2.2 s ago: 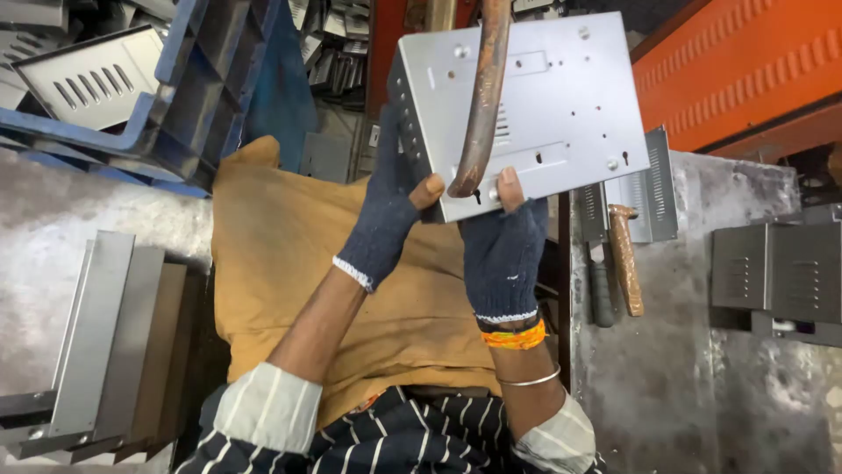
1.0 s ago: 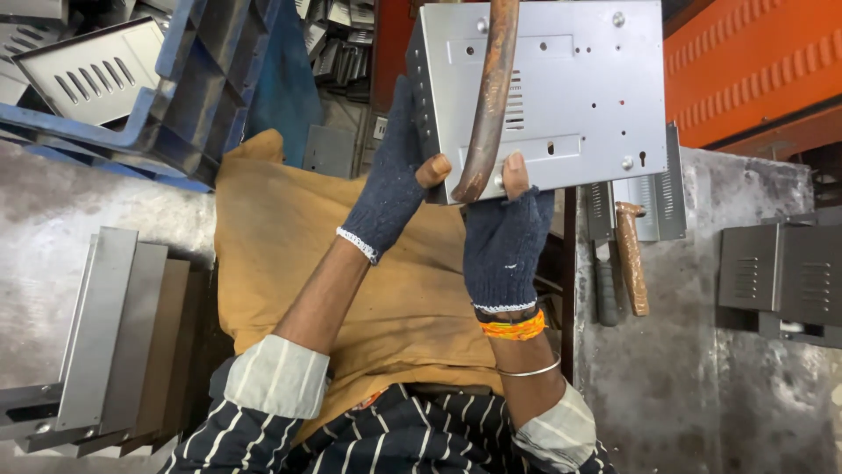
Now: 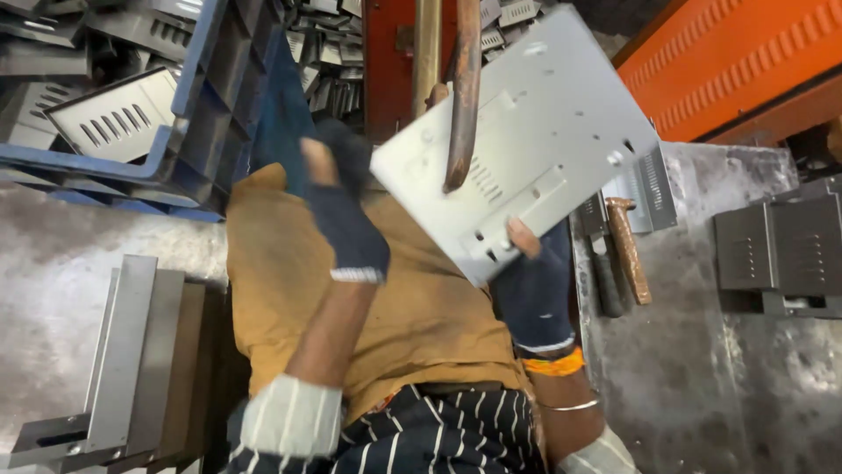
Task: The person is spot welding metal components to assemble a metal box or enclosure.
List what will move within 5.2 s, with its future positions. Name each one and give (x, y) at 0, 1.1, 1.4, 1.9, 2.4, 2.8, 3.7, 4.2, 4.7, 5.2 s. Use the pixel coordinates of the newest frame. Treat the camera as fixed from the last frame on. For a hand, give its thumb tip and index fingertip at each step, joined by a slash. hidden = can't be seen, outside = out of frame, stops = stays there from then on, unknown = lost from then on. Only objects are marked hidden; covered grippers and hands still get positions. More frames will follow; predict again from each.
grey sheet-metal enclosure: (516, 142) (527, 137) (528, 133) (520, 123) (487, 109) (465, 100) (433, 111) (443, 102) (481, 228) (480, 271)
wooden-handled hammer: (628, 246) (628, 246) (628, 246) (628, 246) (628, 246) (628, 246) (628, 246) (628, 246) (628, 246) (609, 244)
left hand: (310, 144)/(345, 132) (421, 185)/(435, 169) (421, 191)/(438, 170) (419, 197)/(431, 182) (457, 215)/(434, 160) (446, 214)/(431, 177) (368, 227)/(353, 176) (364, 203)/(358, 166) (469, 279)/(466, 264) (480, 245)/(482, 251)
right hand: (518, 230)/(533, 178) (551, 164)/(552, 139) (551, 165)/(556, 134) (546, 161)/(554, 126) (538, 108)/(523, 88) (521, 99)/(509, 72) (483, 137)/(480, 108) (502, 138)/(493, 111) (480, 256)/(468, 241) (599, 265)/(622, 263)

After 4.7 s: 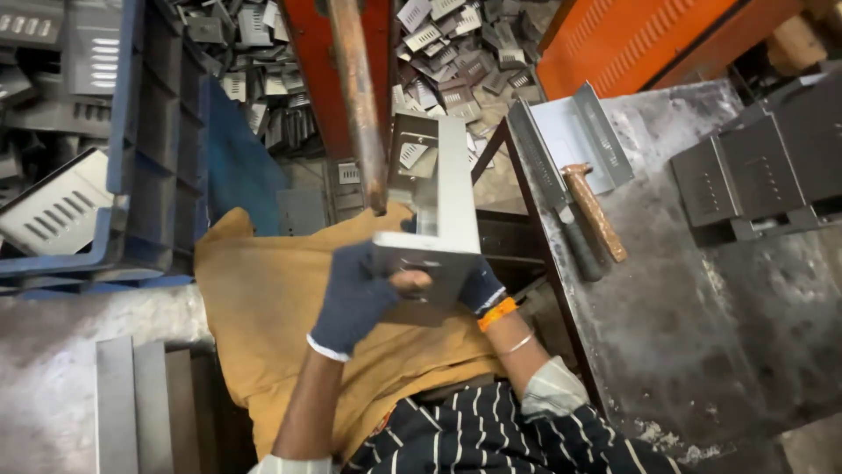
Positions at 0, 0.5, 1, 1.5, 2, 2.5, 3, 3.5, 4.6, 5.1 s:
grey sheet-metal enclosure: (432, 217) (428, 262) (439, 271) (449, 271) (441, 274) (438, 274) (440, 275) (424, 274) (449, 159) (450, 157)
wooden-handled hammer: (593, 209) (569, 200) (594, 235) (548, 252) (569, 276) (534, 273) (581, 190) (567, 185) (552, 191) (552, 191)
left hand: (421, 273)/(417, 258) (419, 237)/(428, 242) (432, 237)/(441, 251) (443, 237)/(449, 248) (431, 236)/(440, 241) (432, 234)/(436, 243) (432, 244)/(438, 249) (412, 251)/(417, 261) (364, 218)/(326, 137) (366, 212)/(340, 134)
right hand: (443, 244)/(429, 232) (565, 222)/(587, 216) (597, 238)/(585, 232) (530, 276)/(564, 225) (559, 265)/(549, 245) (536, 264)/(522, 254) (575, 206)/(575, 176) (557, 216)/(561, 200) (391, 159)/(415, 177) (394, 158)/(423, 176)

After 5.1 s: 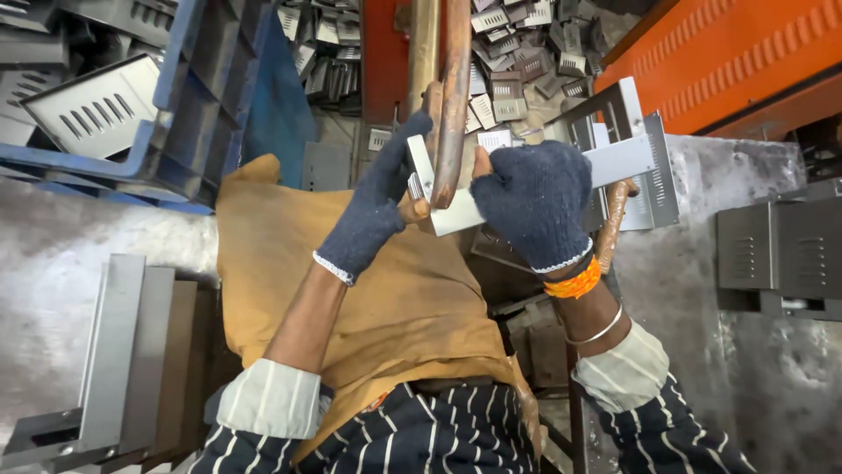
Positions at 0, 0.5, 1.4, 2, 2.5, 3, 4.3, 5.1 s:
grey sheet-metal enclosure: (537, 171) (534, 158) (423, 268) (349, 156) (352, 153) (365, 137) (721, 386) (717, 366)
left hand: (433, 207)/(422, 116) (420, 185)/(415, 112) (336, 237)/(316, 274) (417, 159)/(391, 159) (413, 147)/(382, 153) (415, 143)/(395, 137) (697, 440)/(719, 414) (629, 385)/(636, 374)
right hand: (475, 157)/(501, 184) (478, 163)/(501, 179) (540, 278)/(530, 261) (457, 240)/(482, 149) (454, 229)/(480, 151) (499, 203)/(494, 144) (754, 362)/(747, 388) (597, 297)/(612, 283)

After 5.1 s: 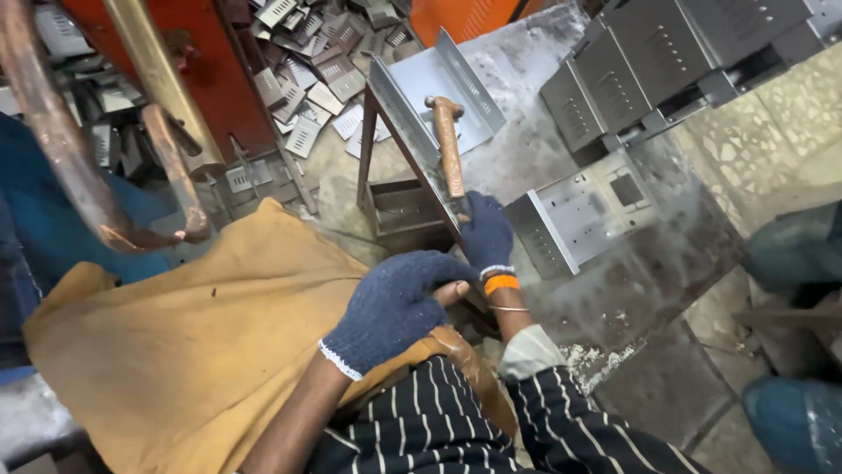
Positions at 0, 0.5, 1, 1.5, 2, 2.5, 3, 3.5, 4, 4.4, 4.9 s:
grey folded sheet-metal chassis: outside outside outside outside outside (18, 300) (242, 20) (123, 175) (157, 187) (148, 172) (97, 151)
louvered metal side panel: outside outside outside outside outside outside outside (157, 274) (190, 244) (193, 239) (142, 221)
left hand: (462, 290)/(468, 276) (451, 283)/(459, 268) (167, 299)/(176, 279) outside outside outside outside (113, 284)/(174, 271) (134, 238)/(192, 219) (165, 243)/(164, 208) (185, 253)/(117, 206)
right hand: (463, 215)/(468, 196) (456, 211)/(467, 188) (234, 274)/(222, 274) outside (102, 347)/(99, 303) (204, 305)/(218, 268) (348, 79)/(338, 39) (246, 211)/(242, 191) (254, 239)/(264, 195) (256, 225)/(259, 179) (235, 204)/(235, 169)

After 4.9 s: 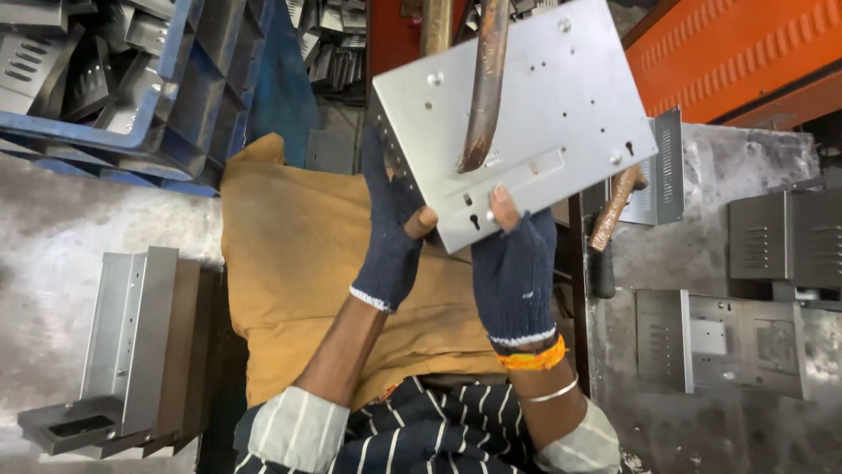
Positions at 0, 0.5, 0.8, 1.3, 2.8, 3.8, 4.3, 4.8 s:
grey folded sheet-metal chassis: (516, 121) (514, 82) (513, 82) (514, 83) (537, 105) (551, 99) (538, 83) (528, 77)
louvered metal side panel: (397, 158) (402, 107) (404, 106) (399, 102) (483, 213) (492, 221) (516, 191) hidden
left hand: (436, 211)/(373, 131) (444, 156)/(374, 80) (444, 150)/(374, 76) (444, 154)/(376, 80) (428, 160)/(454, 126) (426, 166)/(447, 148) (501, 208)/(455, 118) (445, 196)/(423, 128)
right hand: (502, 196)/(502, 161) (508, 138)/(494, 124) (504, 132)/(495, 110) (501, 133)/(499, 113) (582, 141)/(563, 120) (580, 144)/(582, 93) (589, 99)/(569, 75) (578, 107)/(563, 75)

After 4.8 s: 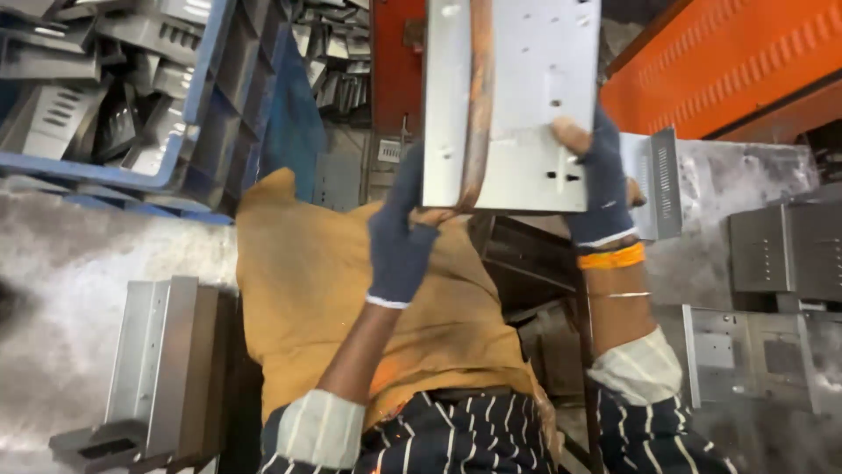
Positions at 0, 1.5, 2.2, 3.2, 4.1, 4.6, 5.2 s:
grey folded sheet-metal chassis: (510, 105) (451, 217) (548, 167) (542, 156) (399, 243) (357, 150) (363, 146)
louvered metal side panel: hidden (403, 239) (440, 198) (430, 191) (299, 186) hidden hidden
left hand: (443, 216)/(418, 154) (392, 187)/(324, 162) (455, 222)/(417, 115) (390, 153)/(418, 101) (401, 220)/(382, 238) (417, 159)/(401, 155) (425, 158)/(407, 160)
right hand: (563, 128)/(548, 98) (528, 177)/(565, 141) (496, 177)/(514, 189) (493, 172)/(514, 185) (548, 221)/(552, 200) (454, 223)/(484, 138) (461, 224)/(477, 154)

